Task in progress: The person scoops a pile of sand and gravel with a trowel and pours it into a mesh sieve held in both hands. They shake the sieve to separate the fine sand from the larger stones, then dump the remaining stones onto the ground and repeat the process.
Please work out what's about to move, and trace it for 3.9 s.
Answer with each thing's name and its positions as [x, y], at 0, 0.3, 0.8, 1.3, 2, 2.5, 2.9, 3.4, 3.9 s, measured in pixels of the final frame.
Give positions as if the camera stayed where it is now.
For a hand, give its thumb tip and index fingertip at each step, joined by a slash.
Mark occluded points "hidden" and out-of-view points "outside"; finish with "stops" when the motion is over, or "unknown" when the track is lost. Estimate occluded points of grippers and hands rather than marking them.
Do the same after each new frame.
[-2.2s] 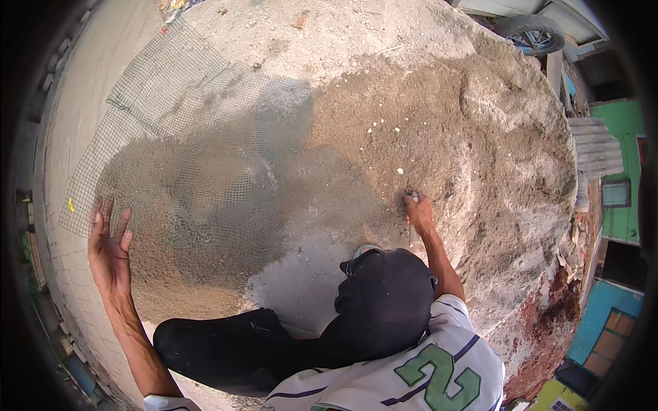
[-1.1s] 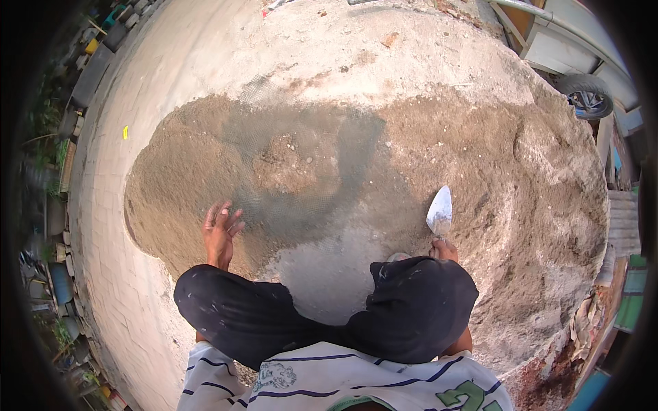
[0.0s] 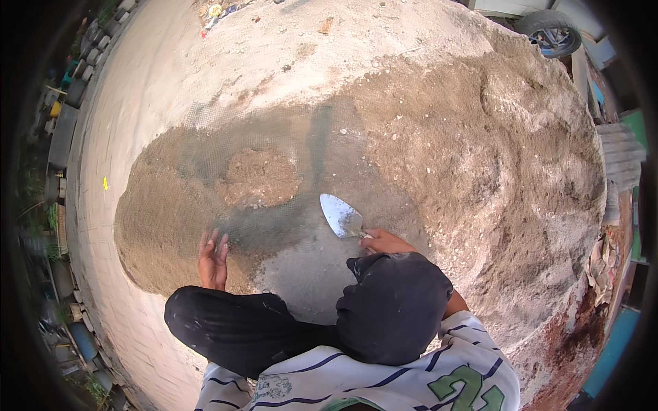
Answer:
metal trowel with a pale handle: [350, 224] [371, 139] [358, 130] [410, 184] [366, 158] [452, 178] [342, 164] [451, 222] [410, 187]
right hand: [362, 244]/[363, 243] [373, 145]/[374, 149] [359, 132]/[361, 136] [406, 180]/[405, 184] [361, 192]/[360, 188] [449, 171]/[448, 178] [349, 197]/[360, 195] [452, 215]/[450, 218] [409, 212]/[412, 215]

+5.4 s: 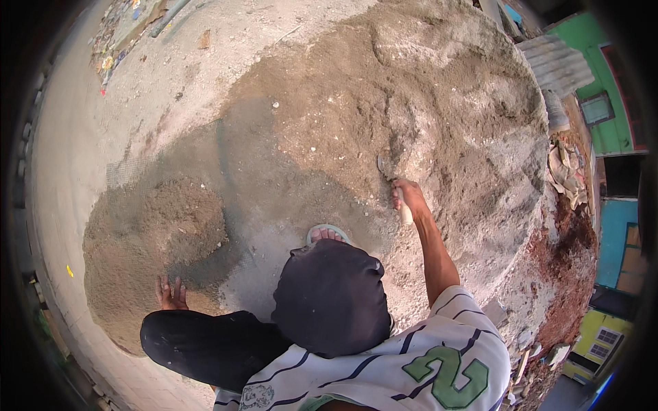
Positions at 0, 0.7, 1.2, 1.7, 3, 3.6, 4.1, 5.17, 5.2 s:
metal trowel with a pale handle: [393, 180] [304, 179] [299, 171] [256, 149] [235, 180] [286, 130] [340, 167] [296, 158] [295, 151]
green wire mesh sieve: [180, 218] [182, 217] [176, 218] [179, 218] [180, 222] [181, 214] [182, 218] [173, 234] [174, 232]
right hand: [396, 183]/[393, 187] [303, 200]/[311, 194] [308, 181]/[309, 185] [265, 175]/[271, 168] [251, 214]/[257, 206] [287, 148]/[293, 148] [338, 167]/[341, 171] [284, 164]/[300, 149] [270, 158]/[285, 141]

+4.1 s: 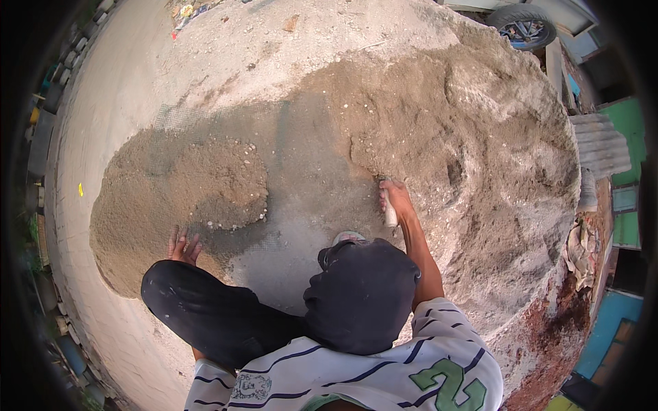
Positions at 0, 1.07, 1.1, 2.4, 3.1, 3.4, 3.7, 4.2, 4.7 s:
metal trowel with a pale handle: [382, 185] [347, 163] [350, 157] [287, 196] stops
green wire mesh sieve: [218, 182] [206, 193] [208, 192] [110, 209] [98, 211] [94, 217] [89, 223] [90, 224] [81, 221]
left hand: [181, 238]/[177, 228] [175, 247]/[173, 239] [174, 249]/[172, 241] [76, 258]/[80, 251] [75, 266]/[79, 260] [77, 276]/[79, 270] [78, 280]/[79, 275] [75, 273]/[76, 267] [80, 278]/[81, 272]
right hand: [383, 184]/[384, 189] [336, 165]/[353, 156] [325, 155]/[343, 144] [172, 39]/[177, 43] [141, 45]/[149, 46] [119, 68]/[125, 68] [114, 68]/[120, 66] [107, 74]/[111, 72] [90, 76]/[96, 73]

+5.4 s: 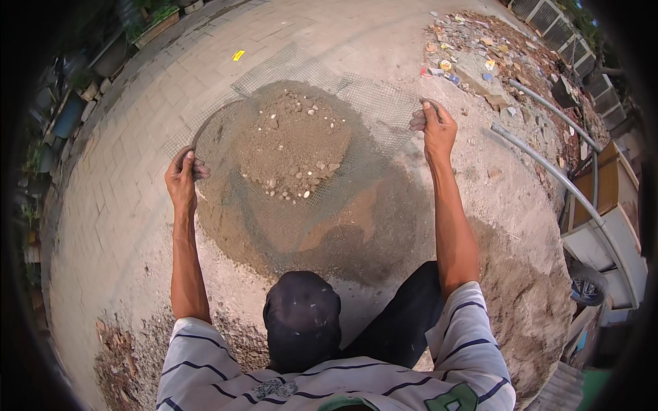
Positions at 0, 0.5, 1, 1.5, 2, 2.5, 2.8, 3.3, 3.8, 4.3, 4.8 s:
green wire mesh sieve: [296, 144] [297, 157] [328, 120] [333, 150] [324, 149] [310, 142] [310, 139] [309, 137] [319, 147] [315, 141] [299, 150]
left hand: [191, 153]/[193, 147] [211, 144]/[214, 136] [204, 132]/[208, 126] [211, 145]/[211, 139] [215, 136]/[217, 131] [195, 127]/[198, 124] [196, 120]/[199, 116] [191, 121]/[193, 116] [204, 122]/[205, 117] [206, 123]/[205, 118] [189, 131]/[190, 126]
right hand: [427, 103]/[421, 102] [393, 138]/[392, 140] [478, 121]/[469, 119] [472, 131]/[464, 128] [448, 126]/[442, 124] [437, 111]/[432, 111] [434, 109]/[431, 111] [427, 104]/[422, 105] [438, 117]/[432, 122] [432, 116]/[426, 113] [430, 117]/[424, 116]

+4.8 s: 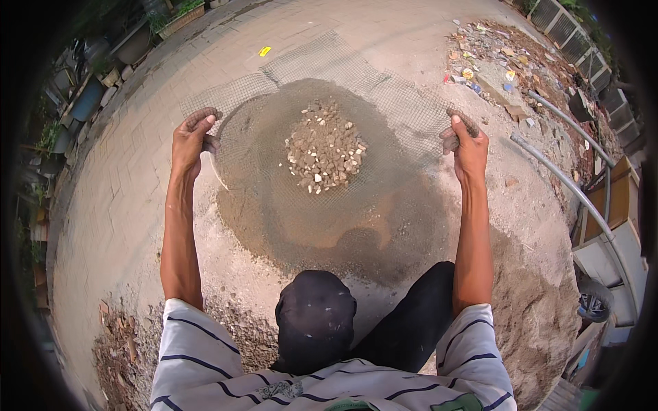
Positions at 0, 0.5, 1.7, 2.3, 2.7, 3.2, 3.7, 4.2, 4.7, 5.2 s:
metal trowel with a pale handle: [447, 328] [447, 328] [447, 328] [447, 328] [447, 328] [447, 328] [447, 328] [459, 305] [468, 335] [455, 367]
green wire mesh sieve: [326, 142] [299, 150] [211, 221] [114, 393] outside [121, 236] [413, 147] [450, 191] [444, 210] [439, 222]
left hand: [214, 117]/[214, 113] [204, 127]/[204, 123] [143, 221]/[144, 214] outside unknown
right hand: [453, 118]/[447, 116] [442, 113]/[437, 112] [264, 135]/[266, 127] [139, 384]/[131, 399] [133, 384]/[123, 402] [166, 174]/[151, 149] [512, 263]/[513, 259] [449, 316]/[451, 320] [458, 335]/[451, 336] [458, 364]/[453, 366]

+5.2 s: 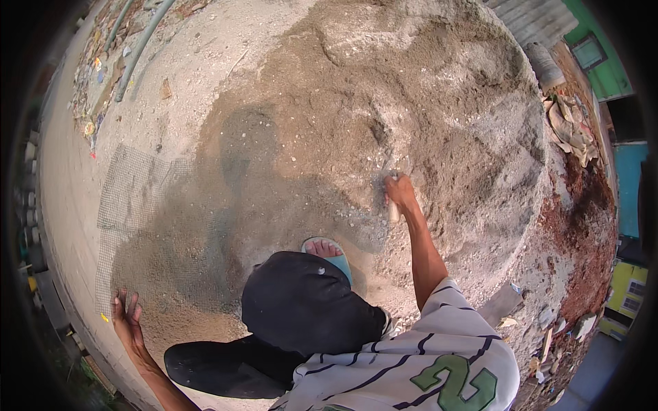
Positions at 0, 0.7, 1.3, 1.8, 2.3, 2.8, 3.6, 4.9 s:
metal trowel with a pale handle: [392, 180] [340, 169] [326, 208] [353, 201] [274, 198] [296, 202] [285, 161] [352, 126]
green wire mesh sieve: [175, 231] [193, 255] [200, 241] [201, 238] stops
left hand: [116, 299]/[117, 292] [165, 302]/[164, 294] [178, 301]/[173, 293] [175, 300]/[169, 295] [177, 298]/[170, 289] [180, 302]/[171, 293] [185, 305]/[177, 295] [181, 301]/[173, 291]
right hand: [385, 179]/[388, 184] [339, 179]/[346, 182] [327, 232]/[327, 235] [349, 206]/[352, 210] [280, 226]/[289, 216] [305, 217]/[309, 219] [288, 186]/[294, 187] [348, 122]/[353, 125]

